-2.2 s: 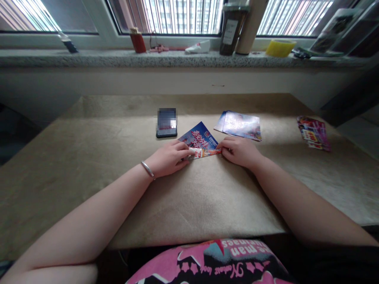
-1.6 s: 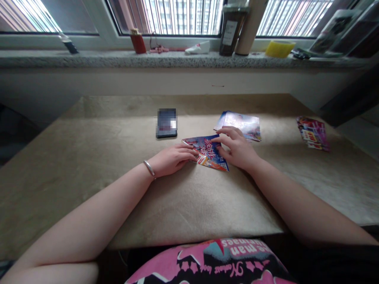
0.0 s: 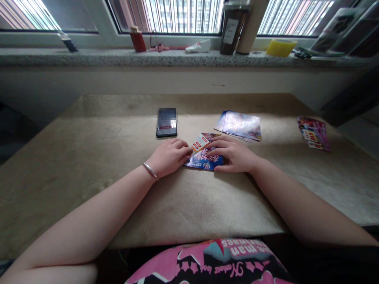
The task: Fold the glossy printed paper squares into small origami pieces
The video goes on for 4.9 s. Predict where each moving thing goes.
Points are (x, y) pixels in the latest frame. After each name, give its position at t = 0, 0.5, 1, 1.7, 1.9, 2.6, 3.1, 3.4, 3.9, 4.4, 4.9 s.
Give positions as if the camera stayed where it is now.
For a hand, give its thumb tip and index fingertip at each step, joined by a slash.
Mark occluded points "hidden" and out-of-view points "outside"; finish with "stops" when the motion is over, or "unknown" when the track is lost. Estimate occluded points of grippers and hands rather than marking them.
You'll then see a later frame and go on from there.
blue and red printed paper square: (205, 154) (204, 148) (206, 146) (213, 144) (214, 144) (213, 145) (213, 144) (213, 144) (213, 145) (210, 141) (209, 143)
left hand: (191, 156)/(194, 151) (192, 160)/(194, 146) (191, 157)/(190, 155) (192, 164)/(200, 154) (192, 164)/(201, 155) (194, 164)/(201, 156) (194, 164)/(203, 157) stops
right hand: (214, 170)/(207, 157) (214, 169)/(205, 155) (212, 167)/(206, 160) (221, 148)/(222, 152) (219, 148)/(226, 152) (219, 145)/(221, 147) (220, 145)/(223, 148) (220, 145)/(223, 148) (219, 145)/(222, 147) (205, 154)/(201, 153) (205, 151)/(207, 152)

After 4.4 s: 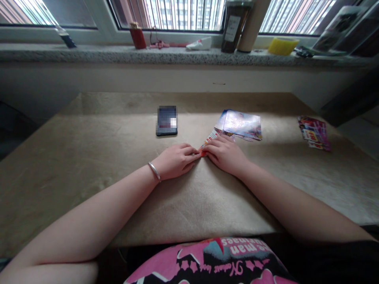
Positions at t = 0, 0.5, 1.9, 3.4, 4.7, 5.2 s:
right hand: (206, 153)/(202, 152) (206, 150)/(207, 151) (204, 156)/(201, 159) (204, 156)/(200, 159) (204, 157)/(198, 160) (210, 155)/(203, 159)

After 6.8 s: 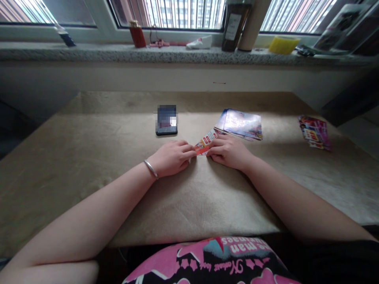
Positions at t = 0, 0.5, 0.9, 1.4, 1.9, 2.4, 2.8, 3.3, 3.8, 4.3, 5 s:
right hand: (211, 154)/(207, 156) (211, 154)/(208, 156) (211, 153)/(208, 156) (216, 153)/(212, 157) (224, 153)/(220, 157) (228, 152)/(225, 157) (231, 153)/(228, 158) (219, 151)/(217, 144) (214, 151)/(212, 147) (211, 148)/(207, 145) (207, 150)/(203, 141)

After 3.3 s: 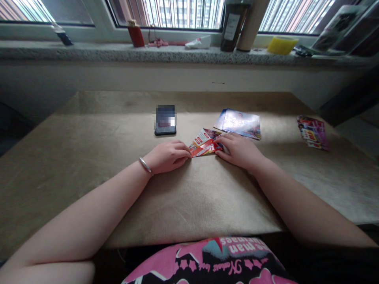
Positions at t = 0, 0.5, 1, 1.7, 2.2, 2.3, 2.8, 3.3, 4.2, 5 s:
blue and red printed paper square: (205, 144) (202, 144) (198, 144) (197, 145) (198, 146) (198, 146) (197, 147) (198, 150) (200, 152) (201, 153)
left hand: (188, 158)/(191, 159) (185, 155)/(193, 152) (187, 164)/(189, 157) (191, 163)/(194, 149) (197, 163)/(195, 148) (198, 163)/(196, 148) (196, 169)/(194, 146) (193, 162)/(195, 144) (196, 162)/(193, 139) (195, 164)/(199, 137)
right hand: (217, 151)/(215, 144) (212, 152)/(210, 147) (209, 148)/(205, 145) (205, 150)/(201, 141) (203, 150)/(202, 141) (203, 149)/(201, 138) (204, 149)/(201, 138) (207, 144)/(205, 142) (209, 161)/(202, 144) (209, 162)/(202, 144)

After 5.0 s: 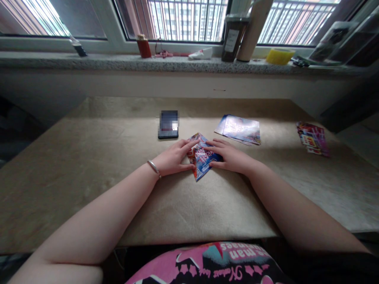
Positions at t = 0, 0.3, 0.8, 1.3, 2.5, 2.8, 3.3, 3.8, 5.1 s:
blue and red printed paper square: (202, 156) (201, 157) (198, 155) (197, 155) (197, 146) (196, 147) (198, 147) (198, 145) (195, 149)
left hand: (196, 166)/(200, 141) (191, 161)/(197, 153) (181, 157)/(183, 156) (177, 157)/(176, 158) (185, 149)/(173, 154) (184, 151)/(175, 149) (176, 152)/(178, 151) (179, 152)/(178, 151) (184, 160)/(188, 161)
right hand: (209, 165)/(203, 148) (210, 165)/(203, 150) (212, 162)/(207, 155) (221, 159)/(210, 156) (205, 152)/(215, 151) (204, 155)/(213, 150) (216, 156)/(216, 151) (218, 152)/(218, 151) (214, 161)/(211, 162)

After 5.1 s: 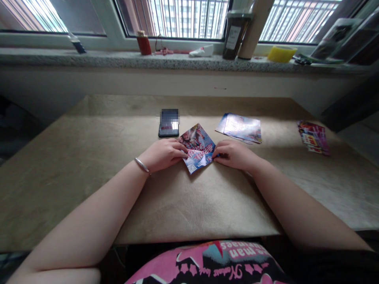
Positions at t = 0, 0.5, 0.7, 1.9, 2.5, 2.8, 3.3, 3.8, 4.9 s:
left hand: (185, 158)/(190, 159) (184, 158)/(189, 159) (181, 158)/(181, 161) (188, 154)/(184, 157) (185, 152)/(184, 152) (185, 150)/(184, 151) (186, 149)/(184, 149) (186, 148)/(185, 147) (190, 151)/(186, 153)
right hand: (215, 159)/(212, 160) (208, 161)/(205, 163) (209, 158)/(207, 162) (211, 155)/(208, 155) (210, 155)/(206, 157) (208, 155)/(205, 156) (209, 155)/(205, 156) (209, 154)/(202, 154) (209, 155)/(201, 153)

